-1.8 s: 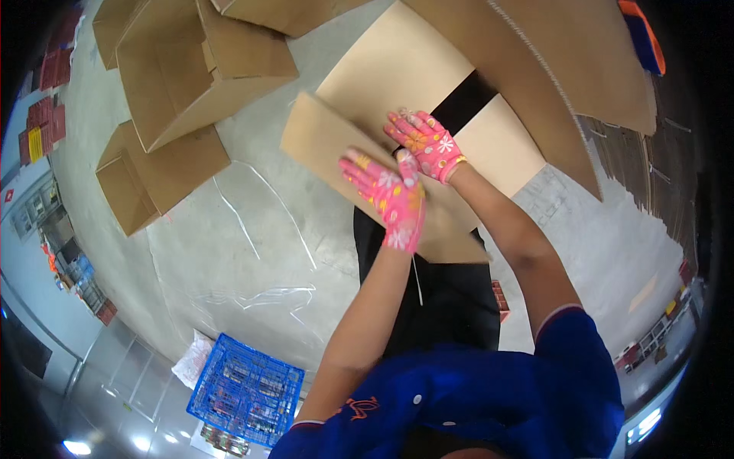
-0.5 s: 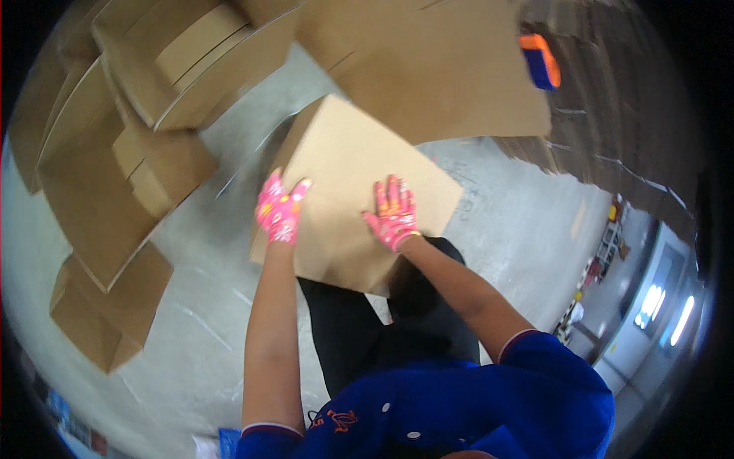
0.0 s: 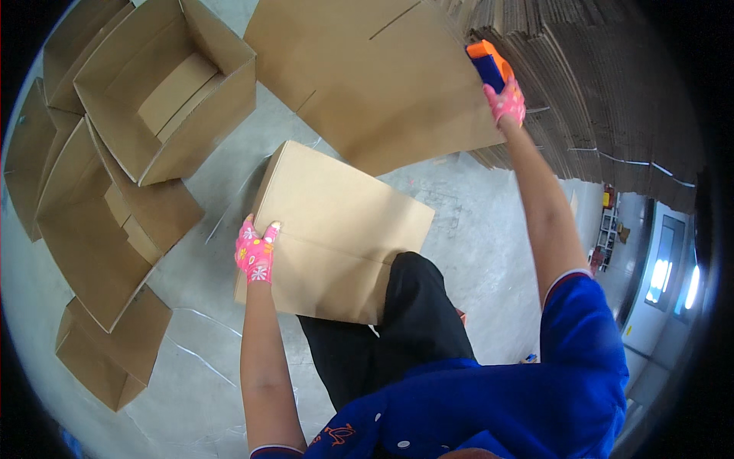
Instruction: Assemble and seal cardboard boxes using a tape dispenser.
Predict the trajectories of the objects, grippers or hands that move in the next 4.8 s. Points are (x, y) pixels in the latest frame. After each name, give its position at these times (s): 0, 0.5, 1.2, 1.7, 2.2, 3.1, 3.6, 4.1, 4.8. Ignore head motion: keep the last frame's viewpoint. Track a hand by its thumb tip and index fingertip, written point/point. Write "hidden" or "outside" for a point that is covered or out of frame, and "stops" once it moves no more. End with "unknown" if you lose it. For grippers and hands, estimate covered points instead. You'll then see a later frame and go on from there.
brown cardboard box: (333, 233) (318, 231) (318, 231) (318, 231) (318, 231) (305, 230) (317, 234) (330, 238) (351, 236)
orange and blue tape dispenser: (490, 67) (387, 171) (298, 280) (291, 254) (272, 250) (290, 251) (313, 254) (408, 272) (437, 270)
left hand: (277, 226)/(248, 218) (285, 230)/(259, 211) (314, 273)/(317, 264) (205, 211)/(205, 210) (214, 204)/(213, 203) (281, 220)/(260, 204) (299, 213)/(288, 187) (271, 213)/(257, 186) (361, 254)/(345, 230)
right hand: (485, 86)/(510, 73) (406, 197)/(408, 174) (369, 294)/(350, 267) (339, 273)/(341, 265) (324, 276)/(329, 266) (326, 263)/(335, 263) (331, 261)/(341, 252) (405, 285)/(405, 277) (429, 288)/(423, 278)

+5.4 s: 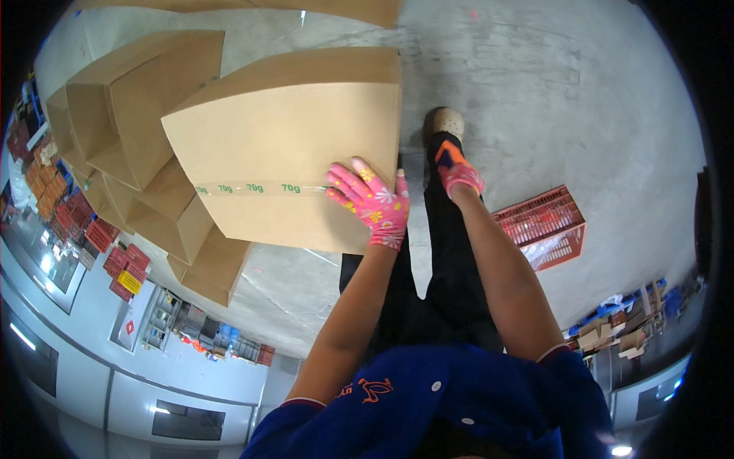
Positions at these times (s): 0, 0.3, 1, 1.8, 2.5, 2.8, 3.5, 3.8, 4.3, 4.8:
brown cardboard box: (292, 151) (302, 157) (285, 171) (51, 245) (75, 226) stops
orange and blue tape dispenser: (451, 161) (443, 125) (278, 121) (42, 193) hidden hidden hidden hidden hidden hidden
brown cardboard box: (298, 8) (298, 8) (298, 8) (298, 8) (298, 8) outside (169, 34) (185, 69) (222, 72) (200, 70)
left hand: (401, 172)/(352, 159) (416, 176)/(372, 160) (158, 161)/(180, 159) (120, 342)/(119, 319) (132, 111)/(122, 90) unknown
right hand: (438, 163)/(448, 157) (407, 123)/(424, 136) (375, 138)/(393, 128) (55, 220)/(59, 172) unknown

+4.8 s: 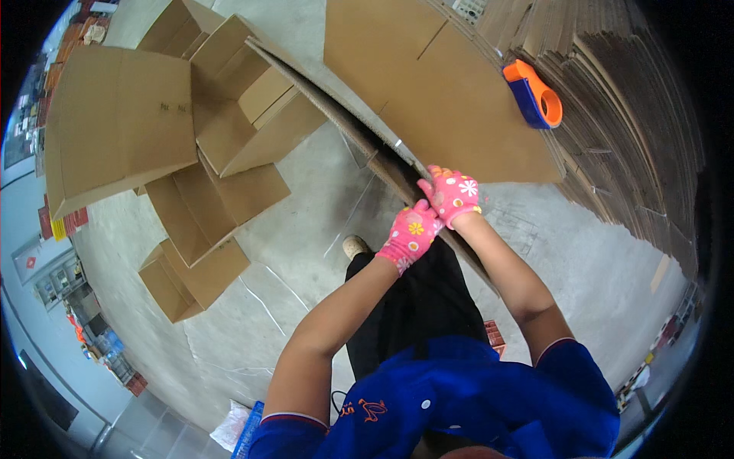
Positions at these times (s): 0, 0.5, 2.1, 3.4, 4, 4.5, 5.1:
brown cardboard box: (373, 149) (385, 239) (364, 285) (356, 268) (374, 256) (370, 258) (375, 249)
left hand: (437, 226)/(439, 217) (441, 357)/(443, 350) (307, 305)/(300, 304) (366, 341)/(375, 330) (351, 296)/(337, 298) (310, 284)/(303, 285) (324, 297)/(310, 296)
right hand: (420, 188)/(430, 176) (489, 240)/(505, 238) (428, 353)/(434, 327) (392, 258)/(383, 250) (418, 305)/(419, 299) (452, 309)/(451, 302) (401, 221)/(413, 215)

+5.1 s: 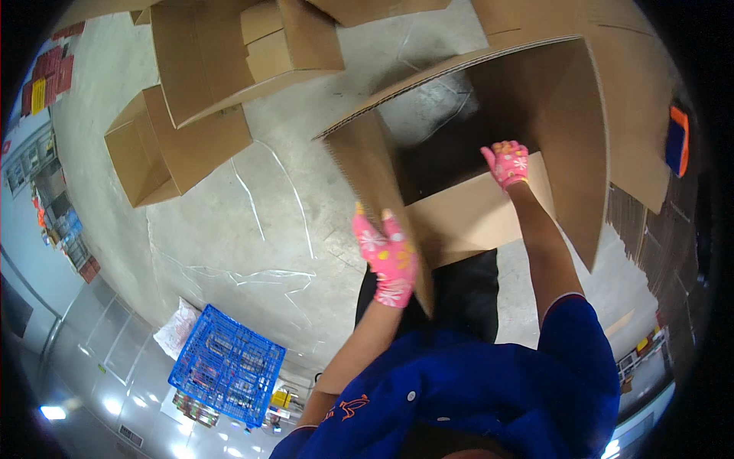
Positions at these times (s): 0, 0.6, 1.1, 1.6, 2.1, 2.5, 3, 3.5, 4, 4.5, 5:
brown cardboard box: (470, 172) (460, 169) (483, 157) (442, 156) (450, 152) (447, 154) (445, 155) (449, 148) (437, 155) (446, 148) (449, 148)
left hand: (384, 214)/(357, 206) (376, 223)/(356, 212) (439, 177)/(393, 165) (447, 160)/(412, 128) (436, 108)/(395, 74) (442, 112)/(406, 79) (439, 110)/(404, 82) (430, 105)/(405, 85) (425, 105)/(398, 84) (433, 117)/(402, 77) (432, 117)/(400, 78)
right hand: (480, 152)/(493, 152) (422, 125)/(436, 117) (449, 172)/(453, 141) (531, 174)/(536, 148) (461, 167)/(487, 147) (453, 98)/(459, 74) (438, 78)/(438, 69) (432, 82)/(431, 67) (513, 79)/(524, 90) (498, 85)/(520, 101) (494, 83)/(519, 96)

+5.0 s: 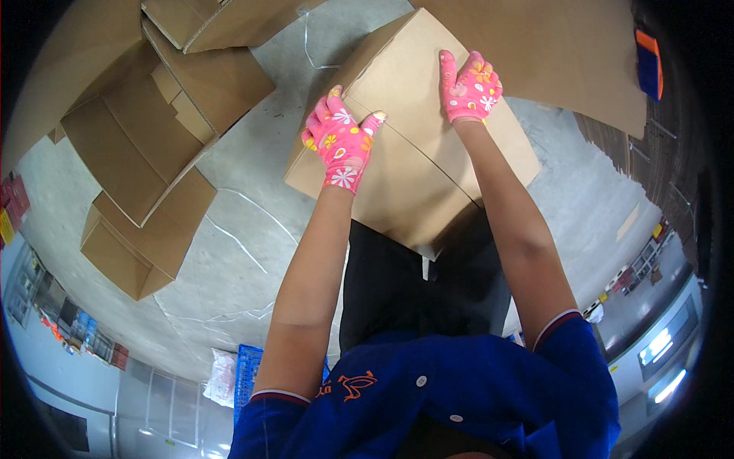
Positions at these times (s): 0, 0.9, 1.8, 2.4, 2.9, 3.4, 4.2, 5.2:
orange and blue tape dispenser: (649, 64) (648, 63) (497, 223) (411, 161) (398, 138) (395, 135) (429, 163) (478, 213)
brown cardboard box: (413, 138) (421, 142) (402, 132) (402, 132) (402, 132) (406, 129) (423, 141) (513, 175)
left hand: (384, 117)/(337, 87) (355, 110)/(327, 86) (460, 233)/(469, 213) (274, 54)/(274, 50) (304, 51)/(299, 49) (338, 82)/(317, 73) (413, 106)/(426, 75) (510, 128)/(497, 118)
right hand: (441, 57)/(471, 60) (633, 62)/(648, 74) (484, 225)/(488, 199) (434, 189)/(429, 172) (422, 171)/(422, 162) (411, 154)/(418, 161) (428, 168)/(436, 166) (467, 219)/(464, 222)

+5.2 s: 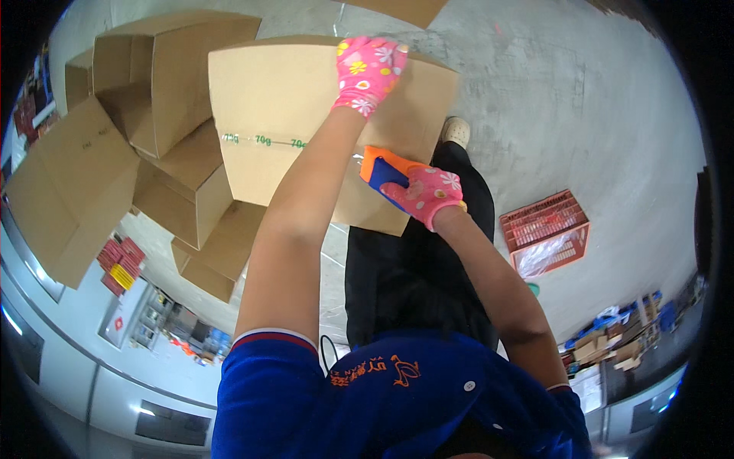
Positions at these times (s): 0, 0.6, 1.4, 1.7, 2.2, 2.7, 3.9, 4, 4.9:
orange and blue tape dispenser: (390, 176) (479, 184) (431, 149) (450, 162) hidden hidden outside outside outside
brown cardboard box: (327, 129) (382, 111) (436, 92) (413, 90) (351, 106) (322, 123) (84, 216) (94, 241) (85, 278)
left hand: (403, 52)/(391, 52) (390, 58)/(382, 53) (410, 164)/(390, 133) (412, 164)/(391, 133) (360, 102)/(317, 91) (197, 78)/(219, 92) (185, 258)/(193, 233) (184, 280)/(192, 257) unknown
right hand: (386, 186)/(410, 187) (475, 192)/(488, 188) (429, 162)/(441, 159) (437, 152)/(442, 150) (446, 114)/(455, 118) (467, 126)/(476, 122) outside (432, 7)/(455, 4) outside

